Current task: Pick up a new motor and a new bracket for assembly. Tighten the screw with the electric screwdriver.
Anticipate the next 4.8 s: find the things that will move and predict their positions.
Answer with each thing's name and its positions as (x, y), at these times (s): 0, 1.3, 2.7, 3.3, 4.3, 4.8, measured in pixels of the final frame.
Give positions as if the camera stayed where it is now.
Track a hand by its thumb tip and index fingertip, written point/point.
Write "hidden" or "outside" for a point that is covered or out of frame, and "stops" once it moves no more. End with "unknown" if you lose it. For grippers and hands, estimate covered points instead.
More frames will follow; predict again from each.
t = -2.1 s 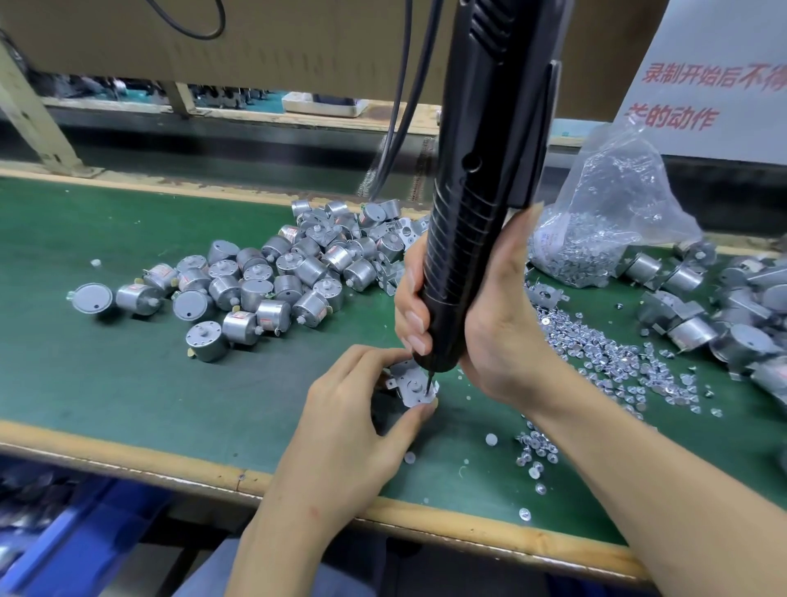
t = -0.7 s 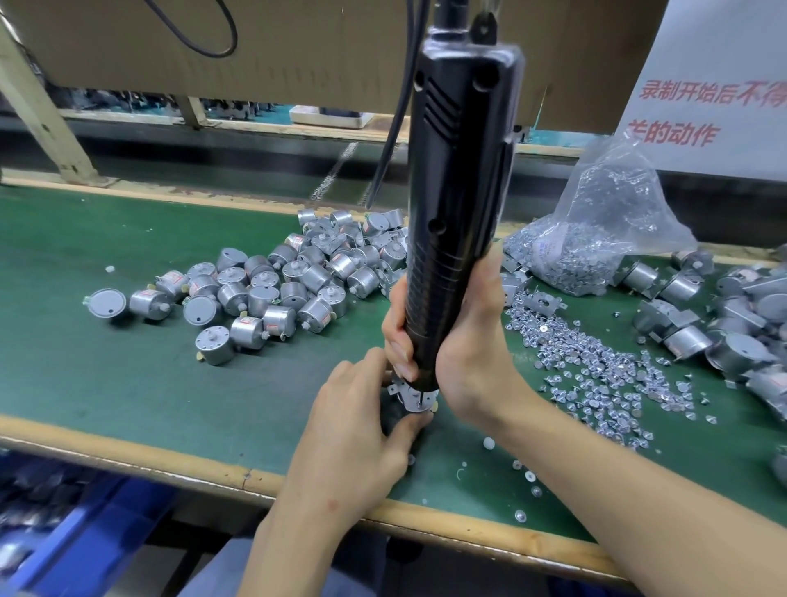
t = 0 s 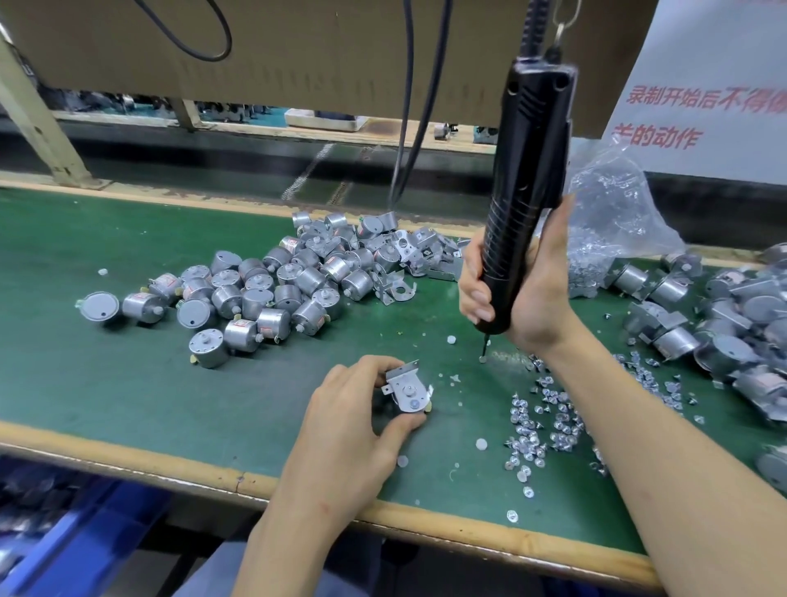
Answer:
black electric screwdriver: (523, 197) (517, 207) (441, 173) (424, 181) (484, 156) (504, 168)
silver motor with attached bracket: (405, 389) (405, 389) (408, 393) (409, 393) (402, 391) (708, 264)
small silver screw: hidden (480, 357) (403, 377) (402, 380) hidden hidden
left hand: (422, 417)/(412, 376) (420, 418)/(412, 379) (421, 415)/(409, 371) (421, 414)/(409, 370) (422, 414)/(421, 374) outside/(779, 255)
right hand: (570, 199)/(474, 275) (553, 210)/(469, 280) (476, 211)/(383, 288) (456, 212)/(374, 293) (530, 191)/(410, 255) unknown

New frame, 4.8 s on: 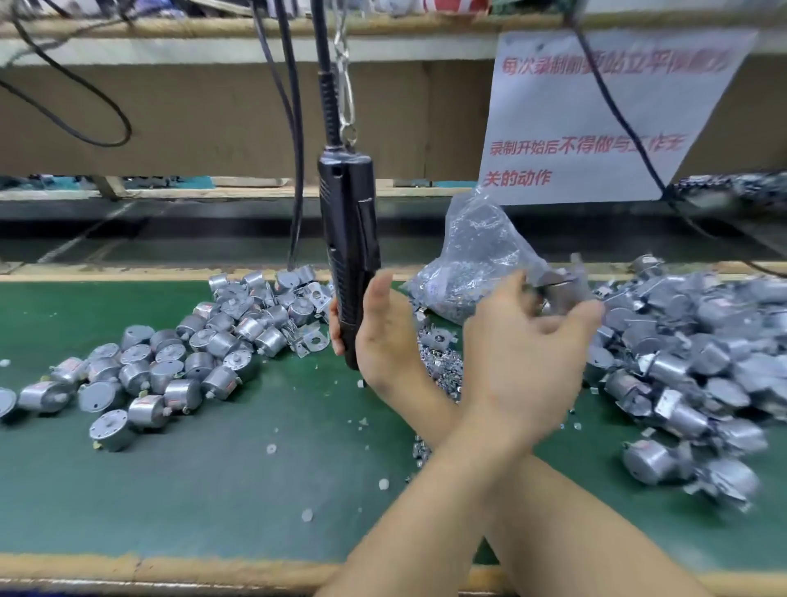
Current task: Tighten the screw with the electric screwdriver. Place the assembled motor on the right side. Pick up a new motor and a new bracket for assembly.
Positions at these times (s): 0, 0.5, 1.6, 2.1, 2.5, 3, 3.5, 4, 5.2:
black electric screwdriver: (337, 244) (361, 246) (392, 247) (389, 252) (384, 254) (381, 254) (372, 249) (359, 258) (330, 240)
silver motor with attached bracket: (559, 289) (612, 398) stops
silver cylindrical motor: (221, 382) (221, 382) (310, 419) (312, 419) (311, 419) (314, 420) (314, 420) (314, 420) (310, 426)
metal mounting bracket: hidden hidden hidden hidden hidden hidden hidden (267, 354) (312, 417)
small silver screw: hidden hidden (381, 384) (373, 380) (369, 381) (370, 382) (363, 385) (352, 398) (298, 416)
left hand: (590, 304)/(572, 289) (309, 338)/(304, 331) (326, 422)/(322, 392) (330, 424)/(323, 392) (329, 423)/(323, 390) (315, 389)/(303, 369) (282, 333)/(281, 326) (257, 344)/(251, 355) (332, 437)/(313, 394)

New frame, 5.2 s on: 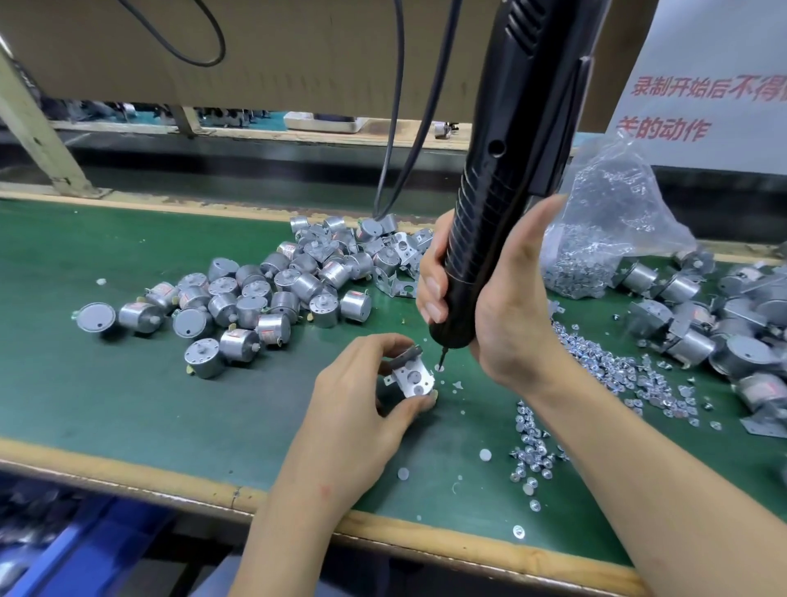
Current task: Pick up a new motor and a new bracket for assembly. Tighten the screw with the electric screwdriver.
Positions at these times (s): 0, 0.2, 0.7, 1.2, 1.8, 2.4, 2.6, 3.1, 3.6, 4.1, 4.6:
black electric screwdriver: (510, 154) (501, 160) (470, 184) (451, 196) (437, 207) (544, 163) (554, 177) (542, 189) (537, 182) (531, 189) (536, 184)
small silver screw: (439, 368) (434, 378) (422, 389) (420, 393) hidden hidden hidden hidden hidden hidden hidden
left hand: (431, 397)/(416, 348) (432, 401)/(418, 352) (434, 402)/(415, 354) (438, 404)/(411, 368) (430, 399)/(410, 369) (436, 400)/(417, 342) (435, 401)/(419, 358) stops
right hand: (548, 199)/(429, 259) (539, 204)/(421, 267) (504, 217)/(402, 284) (488, 228)/(398, 301) (461, 223)/(391, 307) (592, 177)/(481, 236) (594, 179)/(497, 240) (581, 188)/(494, 249) (572, 188)/(482, 249) stops

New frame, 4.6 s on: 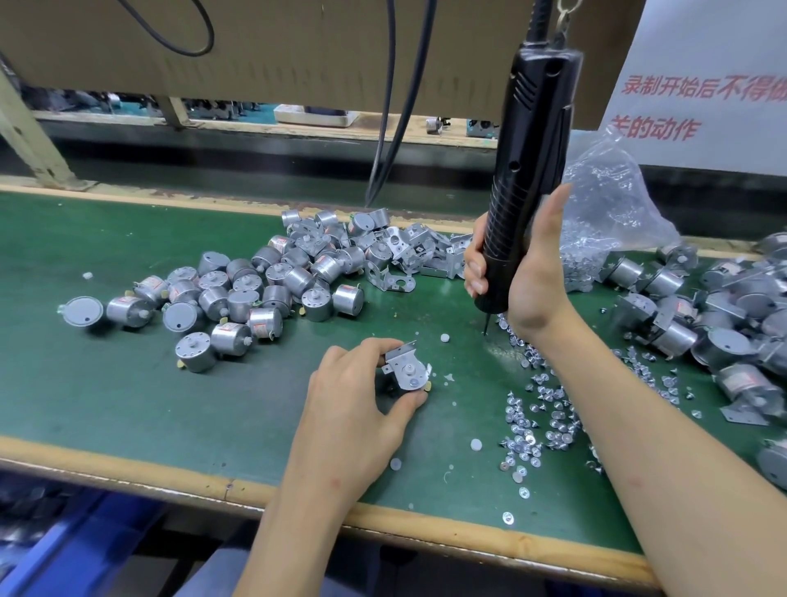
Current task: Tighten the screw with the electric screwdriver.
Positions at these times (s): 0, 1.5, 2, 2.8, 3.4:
black electric screwdriver: (526, 179) (515, 186) (532, 144) (476, 163) (442, 176)
silver cylindrical motor: (407, 375) (406, 374) (418, 385) stops
metal mounting bracket: (408, 368) (407, 367) (422, 379) stops
small silver screw: hidden (469, 338) (455, 344) (424, 368) (423, 372)
left hand: (426, 393)/(412, 350) (428, 393)/(412, 352) (443, 409)/(432, 359) stops
right hand: (556, 184)/(473, 247) (547, 189)/(459, 251) (564, 178)/(456, 240) (507, 200)/(408, 266) (474, 199)/(395, 282)

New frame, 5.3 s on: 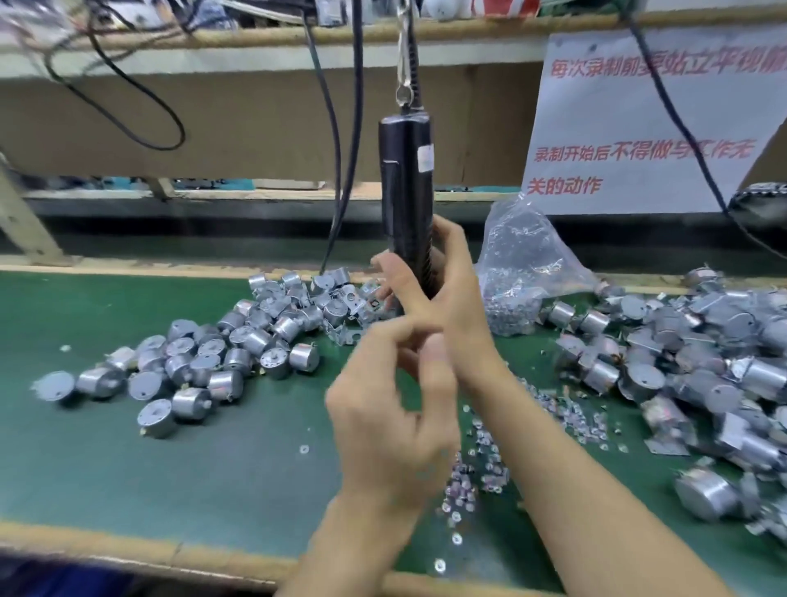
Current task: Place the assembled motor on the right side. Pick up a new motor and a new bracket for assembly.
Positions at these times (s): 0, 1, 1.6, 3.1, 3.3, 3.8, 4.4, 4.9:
black electric screwdriver: (408, 215) (452, 248) (447, 253) (428, 255) (434, 249) (423, 258) (405, 276) (403, 277)
silver cylindrical motor: (304, 357) (329, 403) (333, 408) (345, 415) stops
metal mounting bracket: hidden (351, 337) (351, 337) (351, 337) (351, 337) (354, 354) (295, 383) (330, 386)
small silver screw: hidden hidden hidden (404, 377) (403, 383) (397, 401) (381, 417) (378, 416)
left hand: (434, 333)/(442, 331) (351, 412)/(334, 395) (352, 414)/(343, 397) (371, 406)/(347, 375) (350, 345)/(332, 315) (336, 355)/(340, 358) (309, 381)/(290, 390) (345, 406)/(332, 392)
right hand: (379, 253)/(404, 221) (458, 216)/(424, 263) (450, 221)/(422, 270) (427, 233)/(401, 273) (441, 228)/(401, 266) (435, 235)/(388, 281) (415, 252)/(371, 298) (410, 257)/(371, 299)

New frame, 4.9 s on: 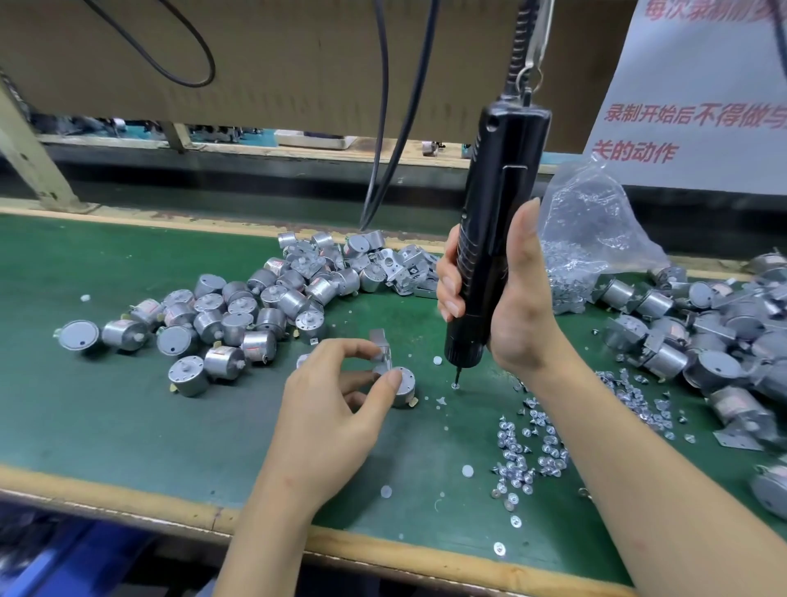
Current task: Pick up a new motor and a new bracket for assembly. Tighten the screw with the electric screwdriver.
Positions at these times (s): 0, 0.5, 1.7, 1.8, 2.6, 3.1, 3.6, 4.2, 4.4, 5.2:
black electric screwdriver: (494, 230) (486, 208) (441, 205) (439, 208) (426, 220) (434, 220) (425, 219) (487, 199) (494, 201) (505, 212)
metal mounting bracket: (380, 352) (392, 377) (399, 385) stops
small silver screw: (455, 386) (447, 386) (403, 397) (402, 400) hidden hidden hidden hidden hidden hidden
left hand: (396, 374)/(382, 358) (403, 402)/(390, 355) (408, 410)/(403, 364) (407, 409)/(403, 366) (407, 408)/(397, 387) (407, 409)/(405, 376) (410, 410)/(404, 378) (417, 403)/(413, 364) (405, 394)/(412, 368) (406, 403)/(413, 371)
right hand: (522, 201)/(443, 257) (486, 191)/(434, 236) (447, 225)/(387, 235) (443, 225)/(385, 237) (411, 229)/(380, 267) (425, 225)/(381, 259) (414, 220)/(390, 267) (500, 182)/(441, 217) (508, 183)/(451, 228) (526, 183)/(469, 228)

